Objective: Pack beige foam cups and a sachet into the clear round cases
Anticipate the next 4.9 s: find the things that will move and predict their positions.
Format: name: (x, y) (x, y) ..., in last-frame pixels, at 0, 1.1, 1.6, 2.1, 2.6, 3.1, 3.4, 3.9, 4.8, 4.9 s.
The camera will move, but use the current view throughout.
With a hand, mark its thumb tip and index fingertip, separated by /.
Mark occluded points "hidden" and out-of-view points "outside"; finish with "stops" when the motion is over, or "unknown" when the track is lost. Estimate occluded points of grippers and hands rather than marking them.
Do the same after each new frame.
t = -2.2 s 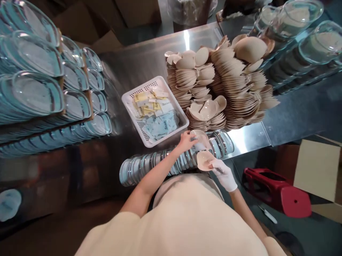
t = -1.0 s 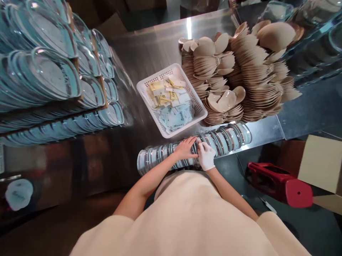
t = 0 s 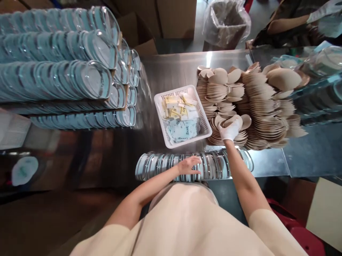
beige foam cup pair: (232, 123) (207, 168) (208, 160) (182, 167) hidden hidden hidden hidden hidden hidden
beige foam cup pair: hidden (231, 124) (231, 124) (231, 124) (231, 124) (228, 123) (226, 132) (200, 178) (184, 177) (179, 176)
clear sachet: hidden hidden hidden hidden hidden hidden (180, 135) (201, 159) hidden hidden
left hand: (201, 175)/(201, 166) (206, 145)/(203, 145) (204, 159)/(205, 146) (182, 177)/(188, 158) (182, 178)/(189, 160) (186, 137)/(185, 129) (180, 136)/(182, 134) (196, 155)/(196, 152) (172, 174)/(177, 157) (170, 177)/(176, 158)
right hand: (219, 126)/(236, 119) (208, 176)/(209, 175) (214, 156)/(213, 148) (187, 170)/(186, 163) (194, 167)/(193, 162) (212, 128)/(215, 128) (221, 140)/(222, 138) (204, 187)/(205, 187) (183, 179)/(189, 166) (179, 179)/(183, 166)

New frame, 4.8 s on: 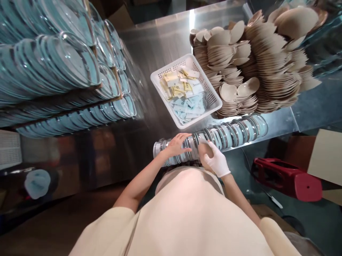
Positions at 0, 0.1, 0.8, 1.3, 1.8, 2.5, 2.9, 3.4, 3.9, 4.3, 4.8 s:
beige foam cup pair: (205, 151) (199, 153) (190, 151) (193, 153) hidden hidden hidden hidden hidden hidden hidden
beige foam cup pair: (239, 90) (239, 90) (239, 90) (239, 90) (239, 90) (248, 100) (216, 143) (213, 142) (212, 144) (219, 152) (212, 175)
clear sachet: hidden hidden hidden hidden hidden (193, 105) (205, 119) (182, 107) (203, 119) (217, 139) (206, 163)
left hand: (193, 152)/(193, 135) (190, 155)/(191, 137) (188, 155)/(193, 143) (189, 155)/(191, 146) (192, 156)/(194, 147) (198, 113)/(200, 110) (199, 111)/(197, 116) (189, 109)/(186, 109) (198, 118)/(195, 118) (212, 137)/(211, 132) (196, 168)/(196, 149)
right hand: (205, 153)/(207, 141) (200, 155)/(200, 142) (192, 160)/(193, 152) (196, 159)/(194, 156) (230, 119)/(227, 116) (243, 107)/(243, 104) (229, 153)/(229, 153) (226, 152)/(224, 154) (221, 158)/(219, 159) (224, 164)/(226, 160) (214, 173)/(223, 160)

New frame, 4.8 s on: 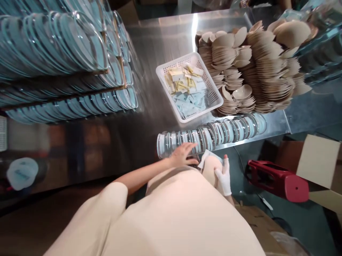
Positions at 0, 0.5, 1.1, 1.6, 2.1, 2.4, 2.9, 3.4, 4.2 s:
beige foam cup pair: (237, 93) (237, 93) (237, 93) (239, 92) (208, 143) (205, 143) (206, 145) (206, 141) (213, 162)
clear sachet: hidden hidden hidden hidden hidden (194, 118) (205, 128) (177, 93) (211, 149)
left hand: (197, 160)/(197, 143) (182, 149)/(185, 130) (184, 150)/(188, 136) (196, 113)/(192, 111) unknown
right hand: (214, 166)/(223, 155) (186, 144)/(186, 138) (221, 123)/(219, 122) (237, 88)/(237, 92) (212, 156)/(212, 156) (208, 158)/(205, 158) (208, 159)/(209, 161) (207, 157)/(209, 156) unknown

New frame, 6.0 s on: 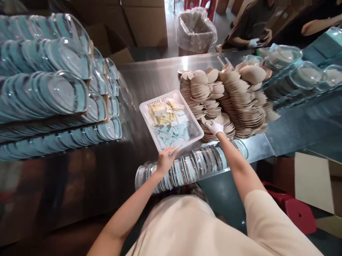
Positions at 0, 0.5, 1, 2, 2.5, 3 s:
beige foam cup pair: (214, 122) (203, 140) (177, 190) hidden hidden hidden
clear sachet: (176, 147) (187, 152) hidden hidden hidden hidden
left hand: (177, 150)/(178, 149) (180, 149)/(187, 147) (174, 182)/(178, 173) (132, 189)/(141, 162) (158, 185)/(160, 163) (207, 170)/(203, 150)
right hand: (206, 122)/(209, 124) (205, 153)/(203, 152) (184, 187)/(188, 179) (143, 183)/(144, 179) (199, 196)/(197, 190) (242, 155)/(242, 150)

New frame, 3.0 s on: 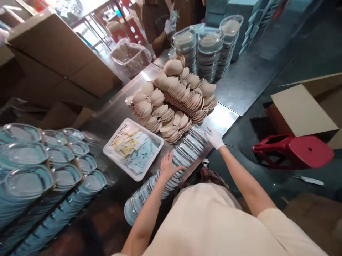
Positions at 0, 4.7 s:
left hand: (183, 165)/(172, 150) (188, 170)/(174, 157)
right hand: (205, 134)/(206, 128) (193, 166)/(196, 168)

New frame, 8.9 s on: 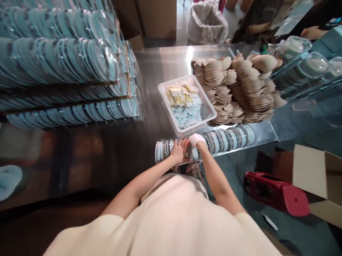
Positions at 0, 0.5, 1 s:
left hand: (191, 160)/(190, 141) (182, 162)/(179, 141) (181, 161)/(179, 142)

